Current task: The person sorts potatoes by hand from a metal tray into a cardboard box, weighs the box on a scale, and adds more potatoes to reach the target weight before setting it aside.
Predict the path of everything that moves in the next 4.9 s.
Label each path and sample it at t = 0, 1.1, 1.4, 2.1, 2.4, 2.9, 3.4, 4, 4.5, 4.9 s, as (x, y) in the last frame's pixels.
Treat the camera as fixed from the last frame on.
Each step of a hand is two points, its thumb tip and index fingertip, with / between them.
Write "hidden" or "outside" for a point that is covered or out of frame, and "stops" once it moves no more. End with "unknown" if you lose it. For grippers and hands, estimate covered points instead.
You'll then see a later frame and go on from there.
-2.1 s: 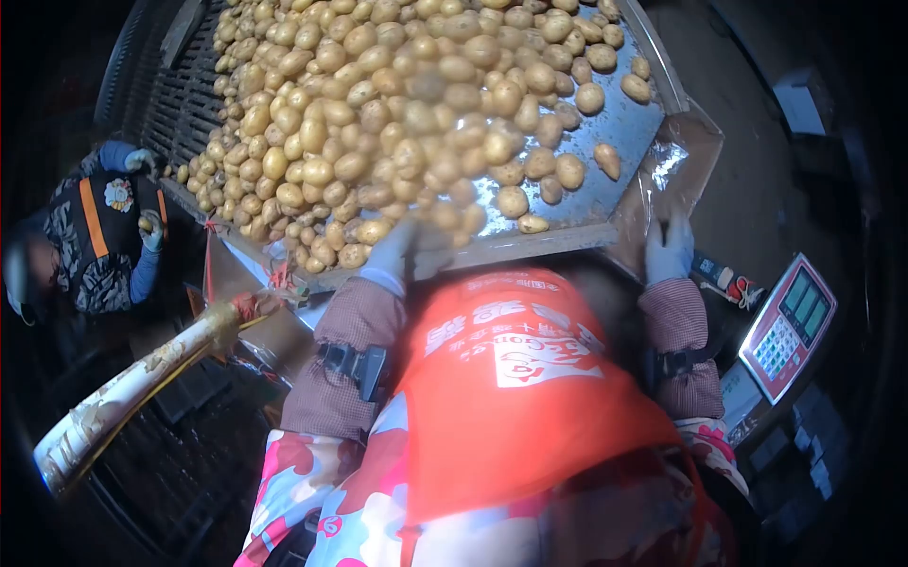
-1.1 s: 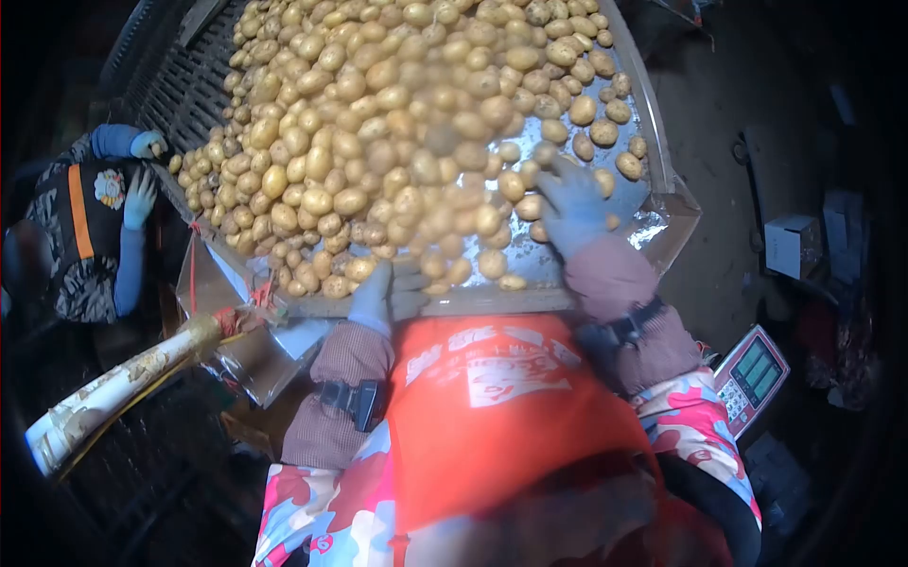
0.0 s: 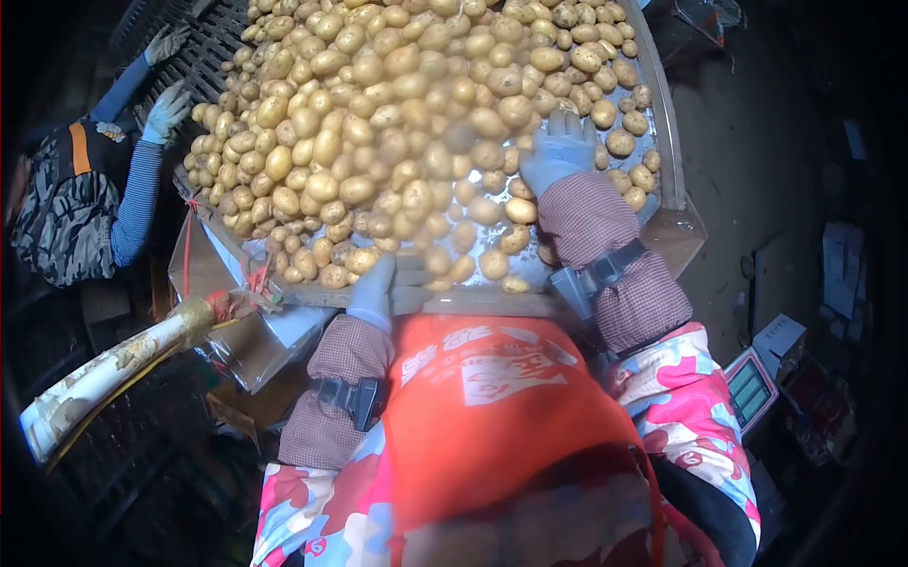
small yellow potato: hidden hidden (606, 100) (602, 115) (599, 215) (504, 257) (454, 309) (410, 331) (328, 428) hidden
pair of small potatoes: hidden hidden hidden hidden hidden hidden (469, 291) (415, 310) (321, 416) hidden
left hand: (388, 249)/(418, 261) (471, 225)/(473, 209) (471, 232)/(463, 215) (467, 248)/(467, 219) (460, 236)/(464, 223) (502, 243)/(515, 242) (493, 296)/(498, 286) (437, 314)/(444, 306) (310, 406)/(313, 415) (321, 430)/(316, 420)
right hand: (534, 147)/(543, 127) (614, 110)/(613, 85) (609, 111)/(610, 78) (597, 122)/(599, 102) (586, 218)/(599, 194) (504, 265)/(505, 235) (582, 223)/(588, 198) (577, 186)/(593, 157) (550, 222)/(560, 194) (450, 242)/(424, 226)

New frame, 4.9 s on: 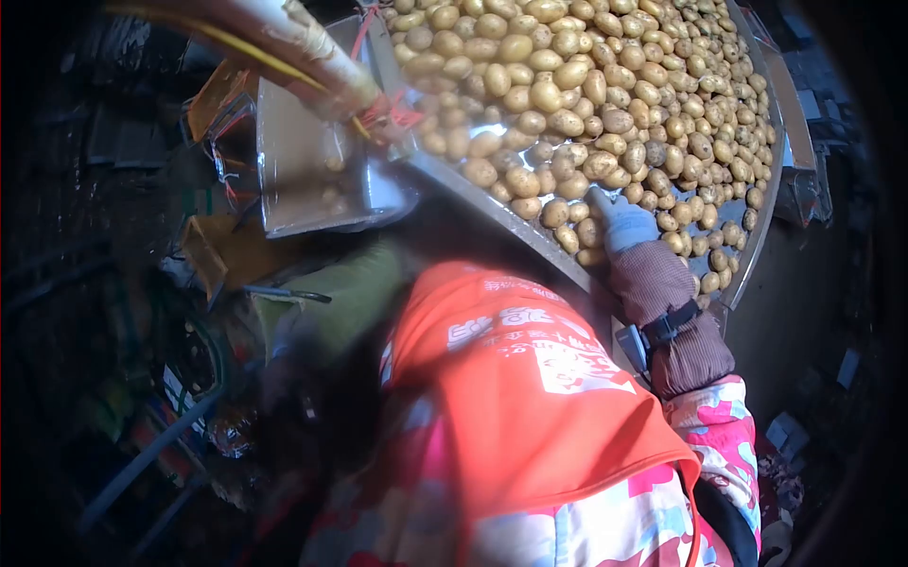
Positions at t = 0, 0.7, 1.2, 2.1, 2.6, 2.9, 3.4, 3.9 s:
handful of oval yellow potatoes: hidden (497, 258) (473, 260) (544, 220) (395, 220) (308, 226) hidden hidden
round tan potato: hidden hidden hidden hidden (615, 128) (604, 216) (402, 222) hidden
left hand: (323, 320)/(324, 306) (495, 220)/(524, 231) (464, 222)/(499, 233) (544, 181)/(582, 192) (496, 194)/(518, 192) (282, 209)/(299, 195) (350, 200)/(372, 200) (156, 246)/(163, 238)
right hand: (608, 220)/(596, 193) (625, 212)/(620, 192) (609, 158)/(601, 119) (596, 230)/(584, 198) (608, 139)/(619, 110) (605, 232)/(601, 192) (398, 241)/(401, 203) (501, 235)/(498, 205)

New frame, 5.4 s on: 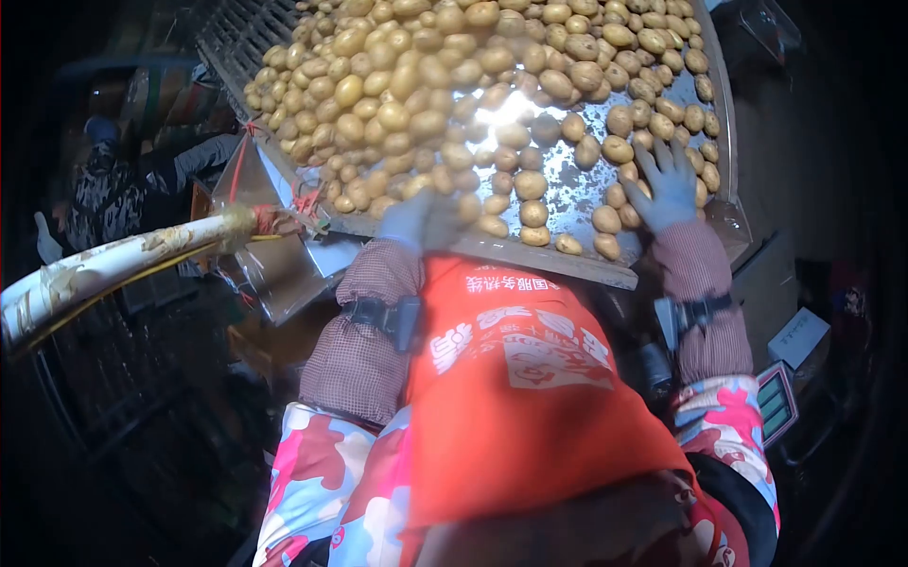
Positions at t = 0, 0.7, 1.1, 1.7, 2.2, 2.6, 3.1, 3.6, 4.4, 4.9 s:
blemished oval potato: hidden hidden hidden hidden hidden hidden hidden hidden (439, 236) (269, 274)
left hand: (432, 187)/(449, 203) (452, 187)/(475, 203) (486, 178)/(513, 168) (559, 170)/(566, 152) (556, 162)/(566, 148) (316, 232)/(335, 229) (409, 226)/(397, 196) (536, 166)/(527, 131) (440, 214)/(456, 215) (279, 265)/(287, 256)
right hand: (634, 185)/(638, 142) (536, 158)/(523, 133) (550, 104)/(553, 90) (678, 179)/(677, 163) (584, 110)/(589, 74) (598, 209)/(599, 179) (617, 243)/(623, 209) (644, 207)/(647, 176) (641, 149)/(645, 138) (472, 224)/(455, 203)

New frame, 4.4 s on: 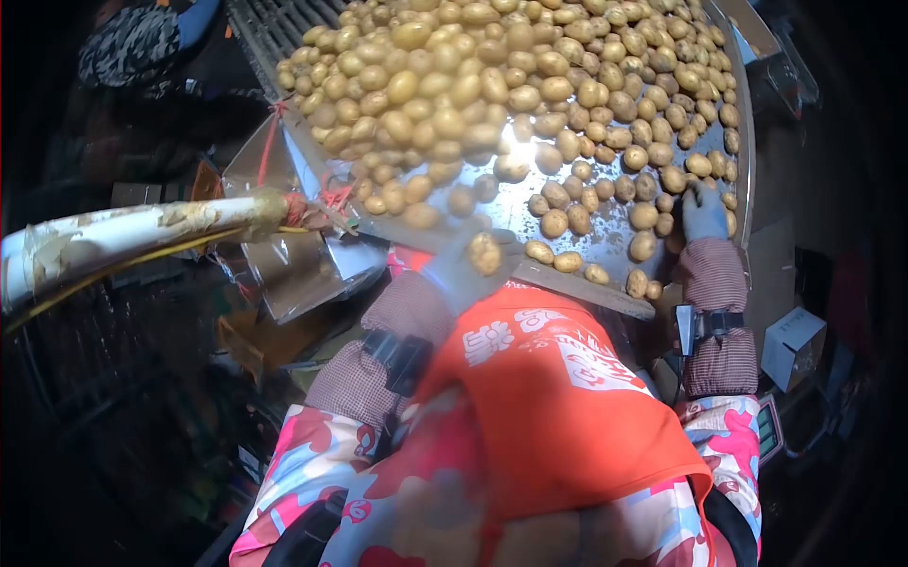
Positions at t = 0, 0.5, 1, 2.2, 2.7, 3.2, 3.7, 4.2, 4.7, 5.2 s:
blemished oval potato: (485, 254) (280, 269) hidden hidden hidden hidden hidden hidden hidden hidden
oblong blemished potato: hidden hidden hidden hidden (551, 220) (523, 226) (453, 234) (451, 217) (450, 249) (266, 273)
left hand: (491, 232)/(504, 234) (293, 261)/(302, 252) (352, 259)/(366, 263) (546, 251)/(556, 245) (556, 230)/(557, 217) (514, 202)/(545, 202) (475, 220)/(474, 198) (463, 186)/(472, 175) (430, 218)/(465, 215) (306, 305)/(312, 295)
right hand: (677, 193)/(680, 183) (516, 245)/(501, 221) (604, 164)/(601, 130) (657, 241)/(639, 216) (667, 289)/(672, 265) (621, 228)/(622, 208) (626, 200)/(625, 160) (558, 244)/(541, 214) (604, 211)/(599, 181) (554, 245)/(541, 223)

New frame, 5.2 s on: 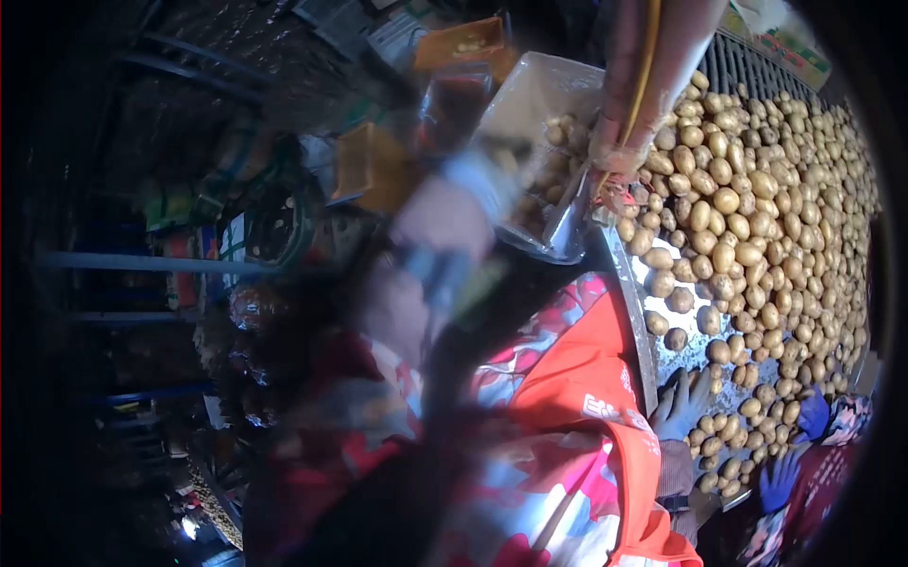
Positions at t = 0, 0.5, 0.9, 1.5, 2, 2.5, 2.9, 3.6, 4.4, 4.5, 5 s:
handful of small potatoes: hidden hidden hidden hidden (719, 374) (680, 392) (672, 373) (667, 360) hidden hidden hidden
left hand: (503, 218)/(513, 218) (623, 317)/(623, 327) (676, 379)/(672, 386) (698, 403)/(711, 389) (735, 367)/(732, 374) (705, 366)/(704, 395) (699, 346)/(695, 375) (691, 333)/(692, 355) (403, 222)/(415, 225) (471, 240)/(479, 244) (696, 442)/(685, 446)
right hand: (673, 390)/(683, 369) (703, 449)/(717, 435) (720, 394)/(730, 378) (732, 371)/(736, 363) (739, 404)/(754, 393) (734, 485)/(752, 474) (749, 454)/(765, 443) (718, 442)/(720, 439) (764, 434)/(780, 427) (747, 440)/(768, 429) (709, 434)/(726, 416)

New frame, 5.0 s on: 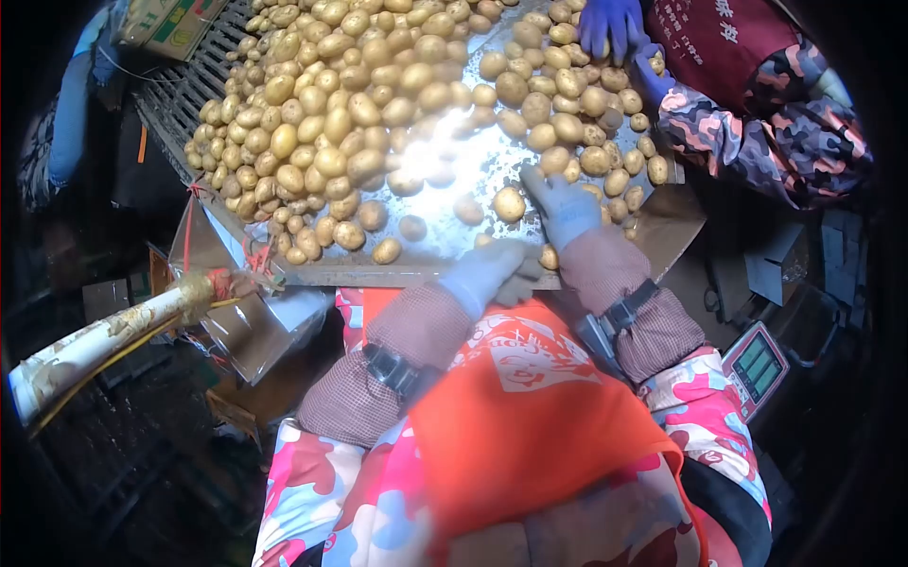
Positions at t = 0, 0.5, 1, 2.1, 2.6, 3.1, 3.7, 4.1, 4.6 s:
handful of small yellow potatoes: hidden (465, 267) (442, 267) (303, 455) hidden hidden hidden hidden hidden
round spotted potato: hidden hidden hidden hidden hidden hidden hidden (552, 142) (492, 131)
left hand: (521, 249)/(531, 254) (453, 230)/(485, 233) (446, 245)/(465, 229) (298, 466)/(291, 461) (342, 281)/(367, 272) (373, 225)/(401, 228) (376, 222)/(402, 227) (373, 220)/(399, 226) (380, 224)/(402, 220)
right hand: (546, 203)/(532, 175) (557, 187)/(570, 175) (509, 144)/(503, 107) (483, 228)/(463, 202) (551, 124)/(562, 102) (604, 230)/(603, 220) (590, 214)/(585, 191) (511, 194)/(512, 184) (473, 157)/(474, 120)

